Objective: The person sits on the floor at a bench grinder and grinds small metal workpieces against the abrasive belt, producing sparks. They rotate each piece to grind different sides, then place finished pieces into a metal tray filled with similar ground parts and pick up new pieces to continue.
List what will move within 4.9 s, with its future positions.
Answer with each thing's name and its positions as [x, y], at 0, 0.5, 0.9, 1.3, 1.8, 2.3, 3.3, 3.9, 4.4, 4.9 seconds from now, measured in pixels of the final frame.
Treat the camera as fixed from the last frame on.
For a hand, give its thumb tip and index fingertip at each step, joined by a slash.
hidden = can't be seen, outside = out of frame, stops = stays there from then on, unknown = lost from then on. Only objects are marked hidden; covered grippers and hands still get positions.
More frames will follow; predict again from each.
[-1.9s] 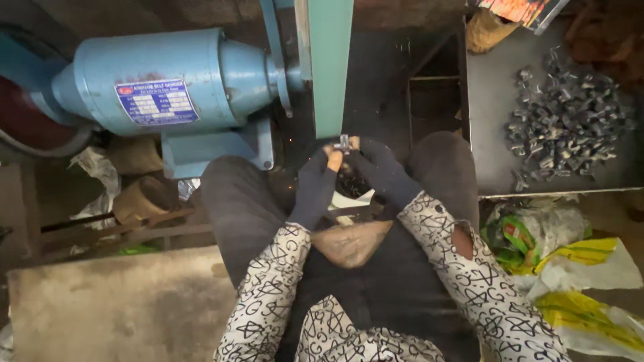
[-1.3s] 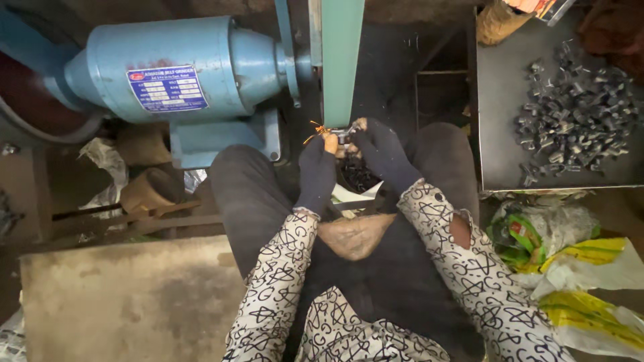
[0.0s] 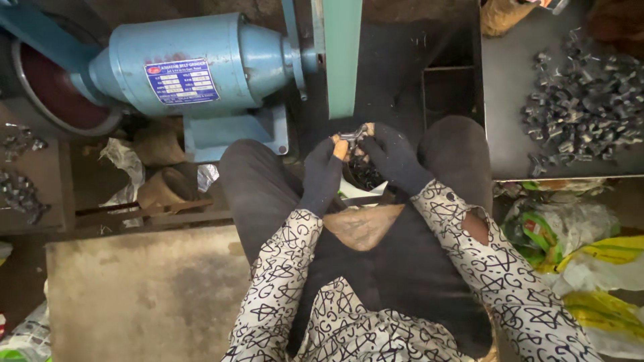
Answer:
small metal workpiece: [352, 137] [361, 125] [355, 142] [350, 126] [362, 133] hidden hidden hidden hidden hidden
small metal workpiece: hidden hidden hidden hidden hidden hidden [345, 135] [346, 133] [356, 124] [350, 129]
left hand: [343, 143]/[345, 137] [349, 136]/[351, 132] [345, 145]/[345, 132] [339, 131]/[338, 136] [349, 148]/[347, 149] [369, 180]/[361, 169] [335, 139]/[340, 134] [341, 140]/[347, 134] [351, 137]/[354, 138] [339, 135]/[346, 133]
right hand: [364, 139]/[360, 133] [371, 128]/[368, 126] [361, 155]/[356, 140] [352, 130]/[350, 129] [390, 112]/[386, 110] [554, 32]/[558, 32] [349, 147]/[341, 151] [351, 143]/[343, 144] [361, 136]/[351, 131] [358, 133]/[354, 136]

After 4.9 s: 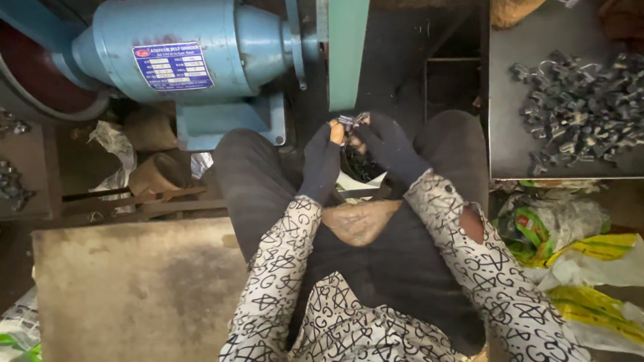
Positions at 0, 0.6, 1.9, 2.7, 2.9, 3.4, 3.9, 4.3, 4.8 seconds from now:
small metal workpiece: [349, 121] [363, 122] [370, 148] hidden hidden hidden hidden hidden hidden
small metal workpiece: hidden hidden hidden hidden hidden hidden hidden [481, 59] [344, 149]
left hand: [339, 128]/[345, 125] [355, 129]/[357, 127] [368, 161]/[373, 170] [498, 237]/[503, 202] [483, 236]/[486, 197] [331, 165]/[317, 120] [428, 236]/[441, 195] [365, 167]/[362, 161] [334, 140]/[342, 129]
right hand: [358, 126]/[353, 128] [372, 128]/[368, 120] [399, 117]/[399, 111] [450, 107]/[438, 128] [446, 109]/[435, 130] [439, 104]/[430, 126] [505, 80]/[512, 76] [476, 73]/[481, 71] [346, 168]/[340, 161]

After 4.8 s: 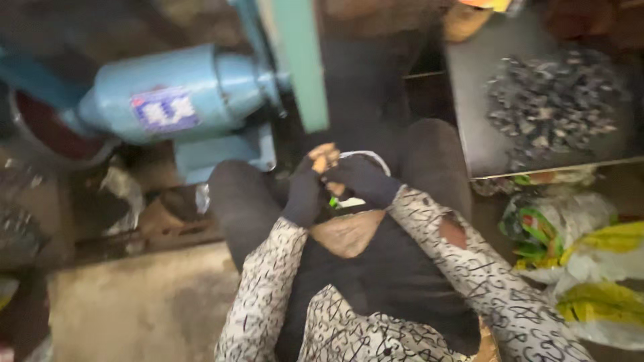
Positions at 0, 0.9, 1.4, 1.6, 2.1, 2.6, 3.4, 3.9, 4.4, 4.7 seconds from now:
small metal workpiece: [329, 167] [330, 143] [337, 135] [333, 146] [330, 137] [341, 147] [340, 133] hidden hidden hidden
left hand: [320, 159]/[326, 149] [326, 153]/[328, 149] [334, 153]/[337, 150] [329, 151]/[332, 142] [322, 142]/[326, 140] [331, 148]/[335, 144] [327, 144]/[330, 143] [362, 188]/[352, 178] [318, 159]/[320, 148] [322, 155]/[332, 153]
right hand: [332, 184]/[326, 178] [335, 153]/[335, 155] [341, 144]/[335, 139] [339, 153]/[338, 150] [337, 138]/[338, 140] [352, 154]/[347, 146] [344, 140]/[338, 140] [512, 53]/[514, 44] [330, 167]/[329, 158] [331, 174]/[329, 181]

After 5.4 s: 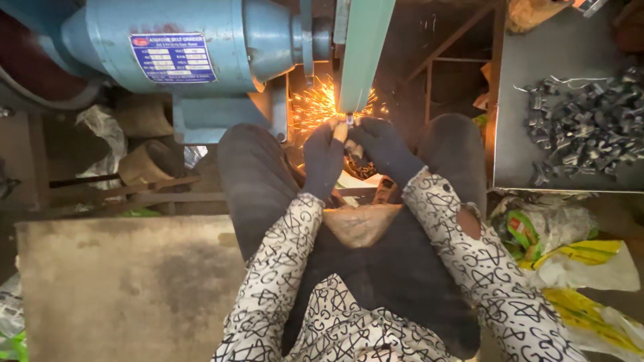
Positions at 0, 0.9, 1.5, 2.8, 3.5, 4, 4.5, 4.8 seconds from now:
small metal workpiece: hidden hidden hidden hidden hidden [355, 151] [350, 120] [351, 121]
left hand: [344, 127]/[350, 123] [355, 132]/[359, 124] [343, 124]/[345, 133] [340, 127]/[337, 128] [371, 177]/[364, 166] [348, 137]/[356, 131] [345, 128]/[351, 121] [345, 127]/[350, 123]
right hand: [350, 131]/[347, 137] [365, 132]/[359, 128] [366, 122]/[363, 121] [357, 124]/[355, 125] [525, 89]/[543, 85] [364, 153]/[367, 145] [356, 134]/[349, 138] [353, 132]/[350, 138]

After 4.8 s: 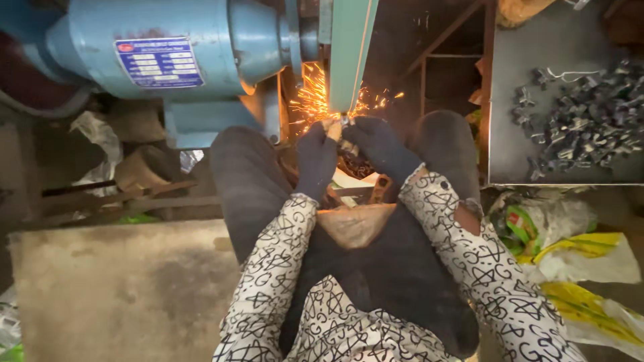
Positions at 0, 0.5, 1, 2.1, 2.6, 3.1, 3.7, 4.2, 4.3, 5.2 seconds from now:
small metal workpiece: [344, 121] [354, 117] [348, 131] [351, 141] [350, 121] hidden hidden hidden hidden hidden
small metal workpiece: hidden hidden hidden hidden hidden hidden [343, 146] [343, 118] [344, 119] [353, 118]
left hand: [338, 127]/[343, 123] [348, 130]/[350, 130] [339, 131]/[349, 125] [342, 137]/[338, 123] [338, 127]/[338, 126] [364, 173]/[356, 165] [332, 133]/[339, 128] [336, 130]/[344, 125] [339, 130]/[345, 125] [348, 130]/[350, 133]
right hand: [346, 132]/[344, 138] [357, 129]/[350, 128] [353, 141]/[347, 141] [360, 147]/[353, 144] [358, 123]/[352, 126] [511, 65]/[526, 61] [351, 171]/[354, 159] [348, 136]/[343, 136] [347, 131]/[346, 132] [357, 126]/[352, 123]

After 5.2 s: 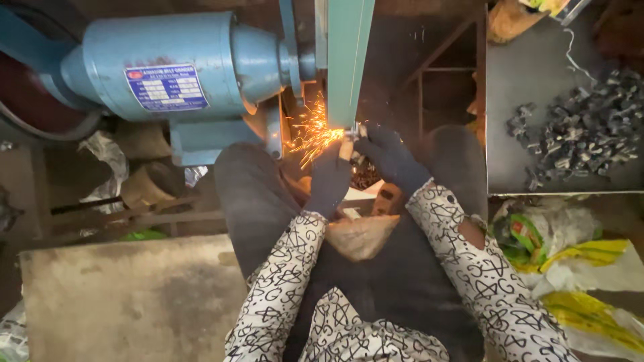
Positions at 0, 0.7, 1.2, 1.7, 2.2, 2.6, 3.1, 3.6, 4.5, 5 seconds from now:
small metal workpiece: hidden hidden hidden hidden hidden hidden [338, 165] [342, 135] [352, 141] [342, 132]
left hand: [348, 145]/[350, 147] [335, 137]/[340, 135] [342, 147]/[342, 135] [332, 141]/[331, 137] [340, 146]/[341, 138] [370, 191]/[361, 187] [327, 149]/[337, 140] [338, 141]/[343, 139] [346, 146]/[349, 139] [334, 140]/[338, 142]
right hand: [356, 141]/[351, 138] [350, 135]/[354, 132] [368, 146]/[364, 137] [349, 140]/[344, 144] [364, 136]/[360, 132] [512, 97]/[533, 95] [347, 172]/[346, 169] [344, 146]/[343, 151] [357, 148]/[352, 145] [353, 137]/[357, 138]

